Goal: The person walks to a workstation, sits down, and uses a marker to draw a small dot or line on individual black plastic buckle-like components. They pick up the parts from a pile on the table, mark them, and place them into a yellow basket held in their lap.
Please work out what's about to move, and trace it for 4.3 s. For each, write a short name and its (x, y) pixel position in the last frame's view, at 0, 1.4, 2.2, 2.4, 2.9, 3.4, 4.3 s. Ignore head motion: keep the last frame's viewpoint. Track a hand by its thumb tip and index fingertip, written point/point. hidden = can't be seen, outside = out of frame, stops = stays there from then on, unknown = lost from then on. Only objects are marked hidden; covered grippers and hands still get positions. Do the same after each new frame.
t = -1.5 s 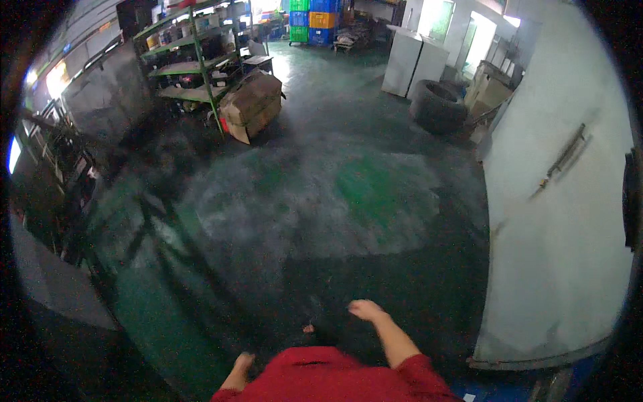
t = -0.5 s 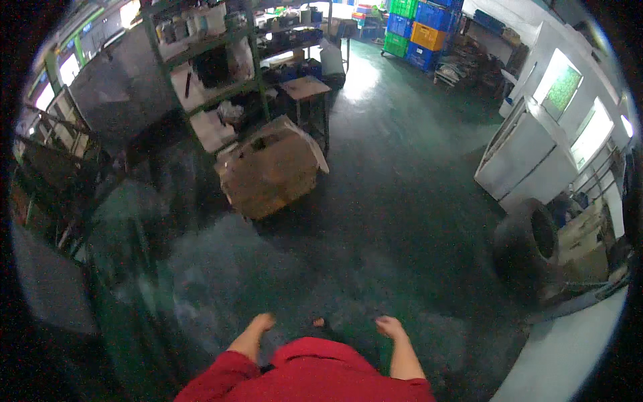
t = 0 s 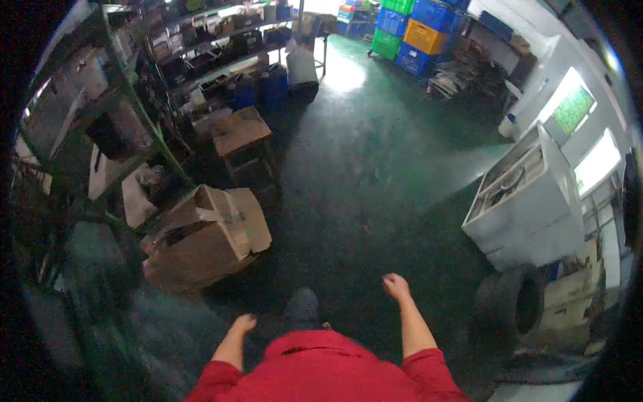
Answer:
left hand: (255, 321)/(253, 320) (311, 103)/(308, 105) (347, 33)/(345, 36) (352, 18)/(351, 20) (323, 43)/(321, 46) (305, 27)/(305, 29) (282, 20)/(281, 21)
right hand: (384, 278)/(386, 277) (397, 100)/(396, 102) (382, 13)/(381, 15) outside outside outside outside

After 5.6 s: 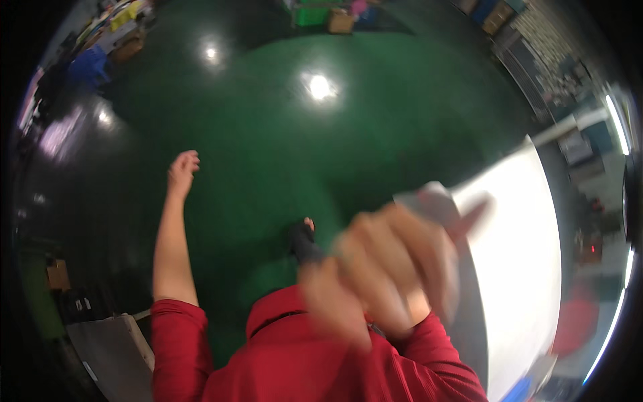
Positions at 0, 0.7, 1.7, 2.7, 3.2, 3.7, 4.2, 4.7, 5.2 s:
left hand: (188, 164)/(192, 162) (267, 66)/(265, 69) (354, 12)/(349, 13) outside outside outside outside outside outside
right hand: (472, 197)/(438, 302) (360, 101)/(361, 102) (414, 40)/(414, 43) (419, 6)/(418, 8) outside outside outside outside outside

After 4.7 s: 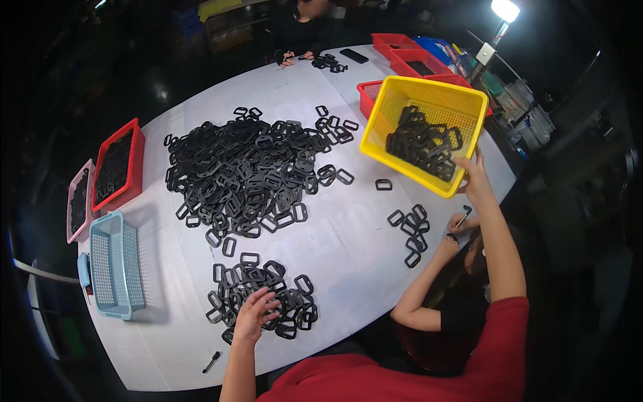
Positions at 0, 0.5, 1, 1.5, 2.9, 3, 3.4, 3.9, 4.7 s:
yellow plastic basket: (424, 134) (448, 94) (429, 85) (359, 164) (263, 326) (253, 321) (260, 337) (293, 388) (304, 374)
batch of black plastic buckles: (424, 142) (418, 113) (408, 117) (408, 117) (408, 117) (408, 117) (408, 117) hidden hidden
left hand: (264, 297)/(265, 289) (275, 301)/(276, 296) (268, 302)/(267, 294) (255, 326)/(256, 318) (221, 351)/(210, 332) (211, 346)/(203, 327) (221, 359)/(210, 342) outside/(249, 395) (268, 392)/(271, 386)
right hand: (458, 160)/(470, 145) (453, 104)/(477, 89) (443, 114)/(436, 79) (416, 201)/(406, 188) (334, 338)/(320, 312) (325, 332)/(312, 307) (328, 337)/(314, 320) (348, 377)/(346, 369) (352, 360)/(345, 354)

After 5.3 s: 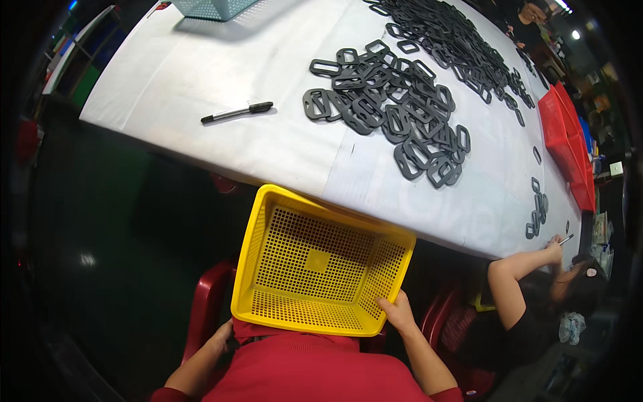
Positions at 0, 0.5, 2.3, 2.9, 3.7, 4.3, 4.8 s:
yellow plastic basket: (321, 261) (318, 264) (306, 267) (323, 260) (330, 250) (340, 254) (385, 258)
left hand: (240, 315)/(249, 321) (246, 307)/(251, 310) (212, 233)/(226, 223) (254, 245)/(255, 231) (257, 237)/(256, 222) (253, 256)/(254, 234) (325, 257)/(324, 223)
right hand: (378, 298)/(376, 288) (372, 302)/(372, 291) (378, 308)/(375, 292) (379, 294)/(381, 282) (390, 285)/(391, 275) (413, 297)/(416, 290) (455, 298)/(457, 285)

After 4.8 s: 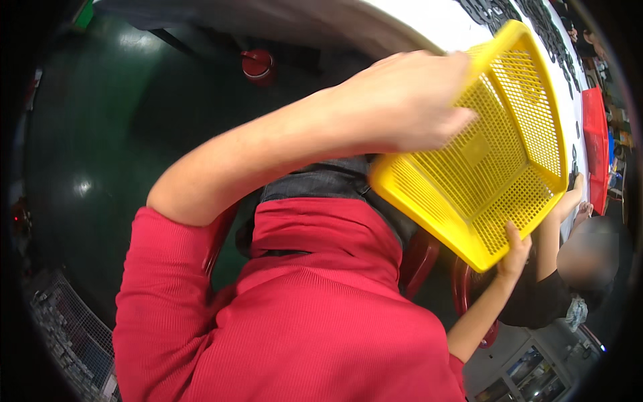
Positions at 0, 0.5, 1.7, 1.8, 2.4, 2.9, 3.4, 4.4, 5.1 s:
yellow plastic basket: (474, 151) (396, 145) (383, 158) (380, 158) (436, 118) stops
silver and black marker: outside outside outside outside (452, 65) (443, 108) (469, 128) outside outside
black marker cap: outside outside outside outside (487, 63) (460, 63) outside outside outside
left hand: (461, 110)/(456, 75) (316, 118)/(317, 83) (311, 112)/(309, 93) (312, 59)/(311, 45) (436, 45)/(432, 53) (454, 50)/(455, 56) outside (536, 164)/(523, 190) (478, 187)/(471, 200)
right hand: (510, 224)/(510, 212) (446, 207)/(446, 197) (442, 194)/(442, 193) (455, 188)/(459, 193) (475, 47)/(461, 49) (466, 90)/(448, 115) (479, 126)/(464, 125) outside (412, 25)/outside

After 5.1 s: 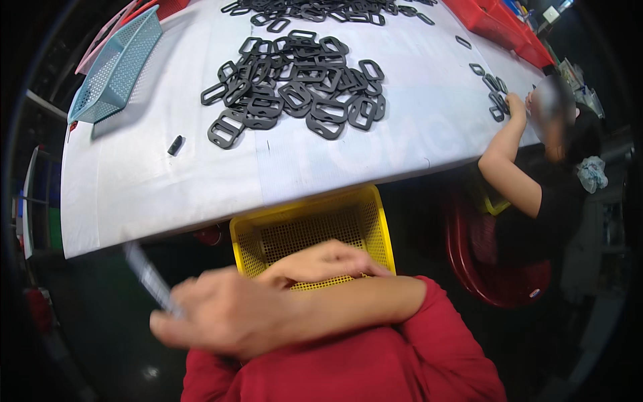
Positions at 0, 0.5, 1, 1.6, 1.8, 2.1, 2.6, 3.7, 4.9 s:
silver and black marker: (156, 284) (358, 109) (346, 149) (359, 161) (346, 166) (340, 169) (343, 174) (343, 180) (352, 178)
black plastic buckle: (330, 111) (332, 116) (292, 168) (275, 187) (275, 187) (276, 186) (277, 186) (279, 188) (266, 185)
left hand: (357, 276)/(376, 269) (293, 177)/(296, 155) (295, 186)/(287, 144) (288, 203)/(268, 168) (287, 204)/(264, 169) (289, 204)/(265, 171) (289, 205)/(266, 172) (291, 210)/(266, 172) (283, 207)/(254, 160)
right hand: (198, 327)/(178, 314) (335, 125)/(338, 112) (311, 156)/(317, 148) (327, 153)/(331, 153) (304, 164)/(319, 166) (295, 163)/(312, 171) (299, 167)/(316, 173) (299, 172)/(317, 180) (305, 164)/(304, 153)

